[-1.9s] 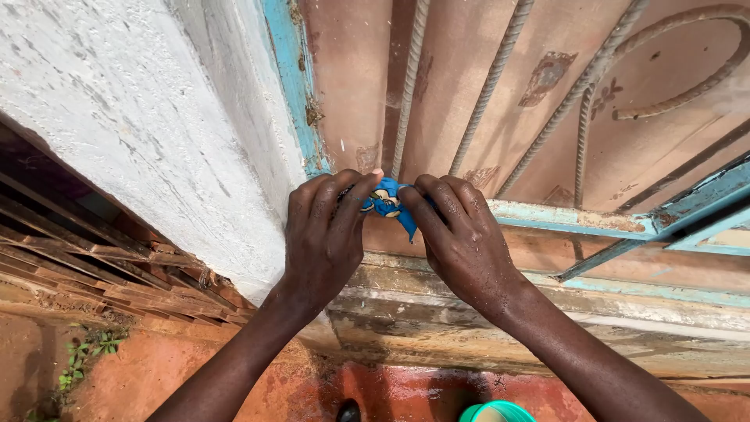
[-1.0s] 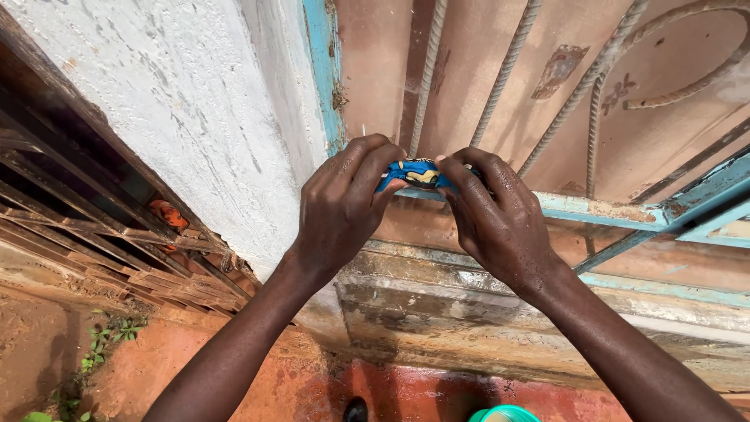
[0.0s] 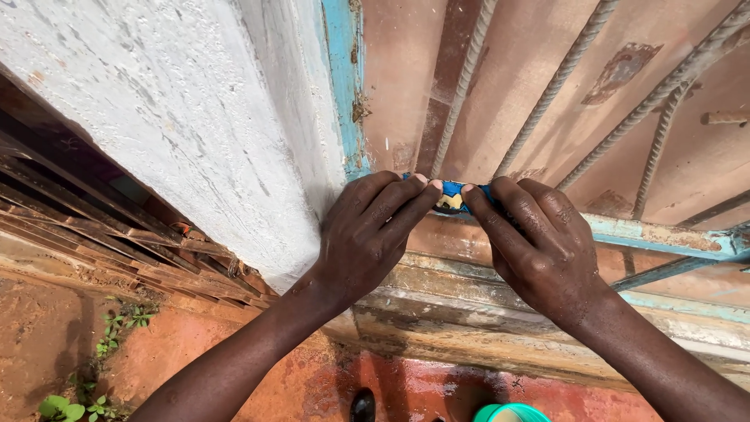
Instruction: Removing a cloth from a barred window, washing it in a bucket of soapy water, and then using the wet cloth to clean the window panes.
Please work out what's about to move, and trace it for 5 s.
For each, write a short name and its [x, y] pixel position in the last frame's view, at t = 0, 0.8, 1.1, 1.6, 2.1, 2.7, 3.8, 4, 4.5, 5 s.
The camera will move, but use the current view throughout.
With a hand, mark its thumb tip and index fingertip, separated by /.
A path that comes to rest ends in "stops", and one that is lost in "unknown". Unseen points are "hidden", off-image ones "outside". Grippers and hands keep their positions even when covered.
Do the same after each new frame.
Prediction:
blue and black patterned cloth: [452, 197] [612, 223] [670, 229] [647, 236] [543, 225] [431, 206] [608, 230] [661, 238] [679, 247] [636, 290]
left hand: [402, 210]/[434, 183] [563, 239]/[599, 210] [622, 241]/[658, 217] [584, 249]/[630, 222] [490, 240]/[523, 214] [382, 225]/[409, 192] [549, 243]/[596, 214] [599, 246]/[653, 219] [598, 248]/[672, 227] [580, 287]/[632, 265]
right hand: [496, 218]/[470, 190] [654, 242]/[636, 215] [696, 245]/[696, 224] [673, 253]/[677, 228] [570, 238]/[567, 213] [469, 229]/[447, 197] [657, 239]/[636, 217] [695, 255]/[690, 227] [667, 269]/[716, 241] [649, 312]/[669, 282]

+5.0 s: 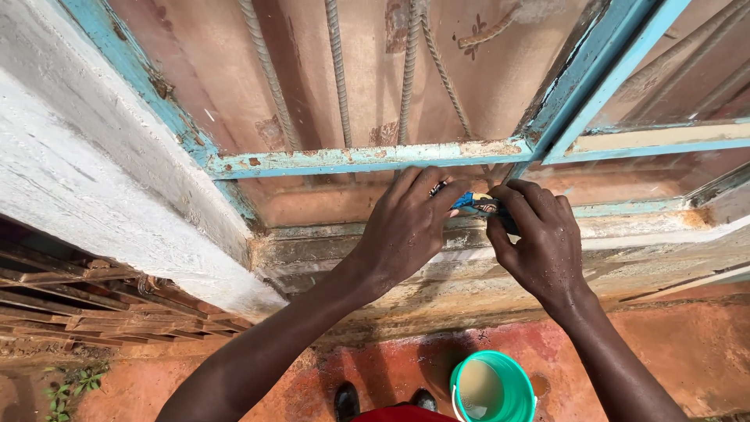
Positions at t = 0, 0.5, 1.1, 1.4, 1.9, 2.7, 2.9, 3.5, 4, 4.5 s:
blue and black patterned cloth: [475, 203] [464, 251] [469, 287] [455, 307] [469, 379] outside outside [558, 408] hidden hidden
left hand: [435, 212]/[462, 182] [452, 247]/[448, 203] [465, 278]/[461, 254] [436, 357]/[456, 323] [420, 332]/[443, 352] [551, 386]/[587, 370] [570, 394]/[614, 370] [622, 371]/[630, 393] [579, 356]/[584, 371] [513, 351]/[518, 342]
right hand: [493, 219]/[495, 189] [469, 271]/[461, 260] [493, 286]/[459, 275] [473, 309]/[441, 299] [482, 360]/[480, 342] outside/[555, 412] [585, 409]/[575, 405] [543, 378]/[534, 381] [508, 371]/[510, 374] [479, 367]/[491, 372]

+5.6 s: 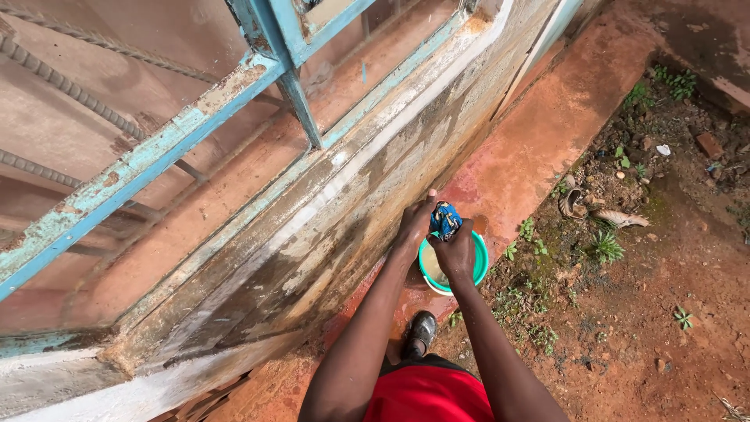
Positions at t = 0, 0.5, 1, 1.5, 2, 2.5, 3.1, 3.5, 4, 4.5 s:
blue and black patterned cloth: [444, 220] [437, 207] [431, 200] [436, 193] [434, 207] [440, 237] [414, 201] [404, 189] [402, 193] [411, 99]
left hand: [434, 193]/[437, 215] [424, 193]/[426, 188] [413, 207]/[414, 212] [417, 199]/[418, 185] [422, 182]/[407, 201] [418, 205]/[401, 220] [394, 180]/[404, 185] [387, 176]/[397, 180] [364, 195]/[363, 180] [430, 191]/[402, 176]
right hand: [429, 236]/[456, 226] [466, 205]/[461, 200] [469, 190]/[461, 195] [450, 205]/[451, 191] [449, 211]/[458, 206] [458, 218]/[460, 213] [427, 234]/[409, 212] [442, 201]/[443, 180] [428, 187]/[423, 177] [433, 109]/[438, 102]

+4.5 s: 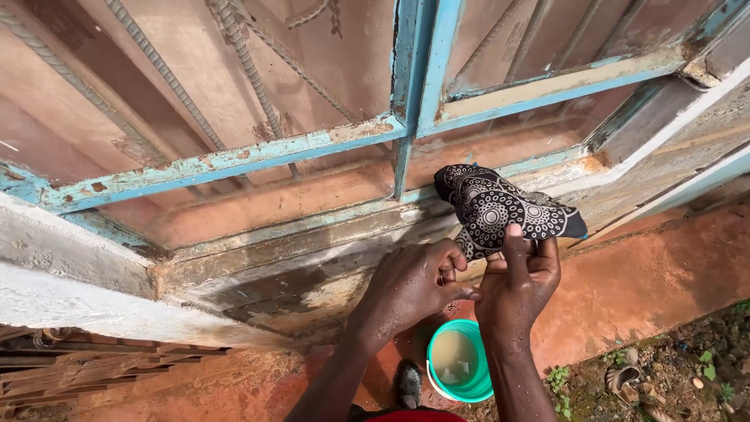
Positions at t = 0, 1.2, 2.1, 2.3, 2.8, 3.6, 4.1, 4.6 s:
blue and black patterned cloth: [498, 211] [327, 209] [182, 172] [194, 175] [199, 172] [189, 170] [202, 168] [201, 169]
left hand: [474, 298]/[455, 270] [262, 237]/[257, 224] [134, 190]/[71, 173] [150, 193]/[99, 190] [178, 194]/[152, 179] [178, 193]/[161, 180] [182, 200]/[181, 180] [184, 201]/[175, 179]
right hand: [513, 230]/[521, 226] [373, 210]/[380, 207] [219, 189]/[222, 160] [231, 188]/[230, 169] [232, 188]/[237, 172] [215, 193]/[191, 169] [249, 201]/[193, 178] [238, 197]/[195, 177]

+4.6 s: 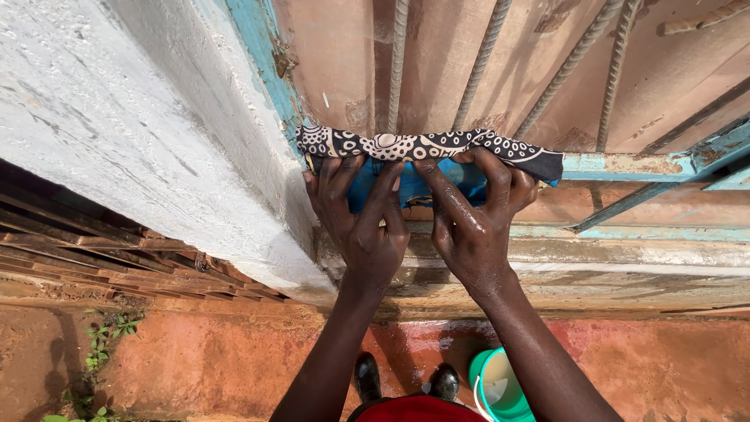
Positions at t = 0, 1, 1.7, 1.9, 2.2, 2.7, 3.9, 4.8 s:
blue and black patterned cloth: [422, 158] [447, 167] [575, 170] [578, 168] [588, 172] [575, 177] [575, 182] [556, 179]
left hand: [390, 185]/[398, 163] [438, 179]/[421, 171] [556, 184]/[555, 168] [547, 186]/[562, 163] [544, 191]/[562, 164] [529, 162]/[520, 129] [516, 195]/[572, 157] [513, 194]/[545, 156]
right hand: [441, 194]/[420, 167] [476, 191]/[462, 172] [594, 175]/[591, 175] [591, 176]/[586, 170] [602, 191]/[601, 173] [612, 166]/[633, 148] [577, 187]/[592, 159] [573, 193]/[576, 163]

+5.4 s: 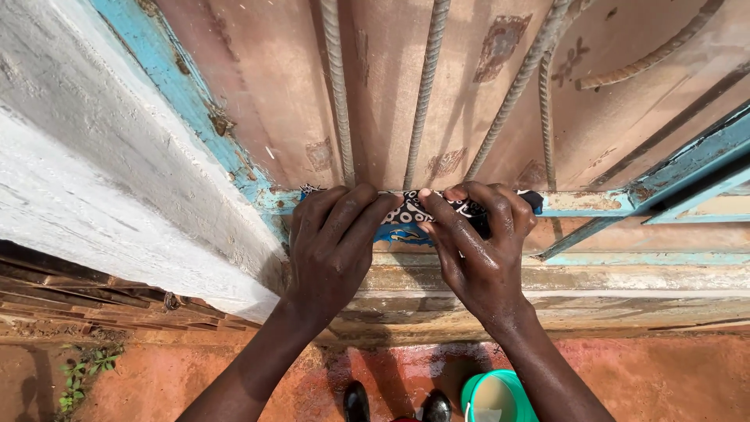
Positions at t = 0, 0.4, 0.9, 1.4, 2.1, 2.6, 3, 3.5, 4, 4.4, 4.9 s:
blue and black patterned cloth: [408, 217] [434, 220] [433, 222] [433, 222] [445, 217] [470, 221] [415, 222] [459, 220] [439, 221] stops
left hand: [380, 220]/[391, 194] [382, 217]/[391, 196] [381, 218]/[393, 196] [385, 217]/[394, 197] [426, 239]/[417, 206] [462, 218]/[479, 194] [494, 227]/[527, 195] [440, 221]/[472, 194] [447, 218]/[452, 193] [440, 218]/[455, 197] [424, 217]/[475, 197]
right hand: [427, 227]/[425, 199] [488, 226]/[486, 207] [512, 222]/[508, 209] [511, 219]/[528, 224] [493, 224]/[503, 198] [522, 225]/[507, 196] [565, 237]/[554, 204] [490, 241]/[499, 207] [500, 228]/[496, 206] [503, 225]/[522, 208] [502, 222]/[507, 193]

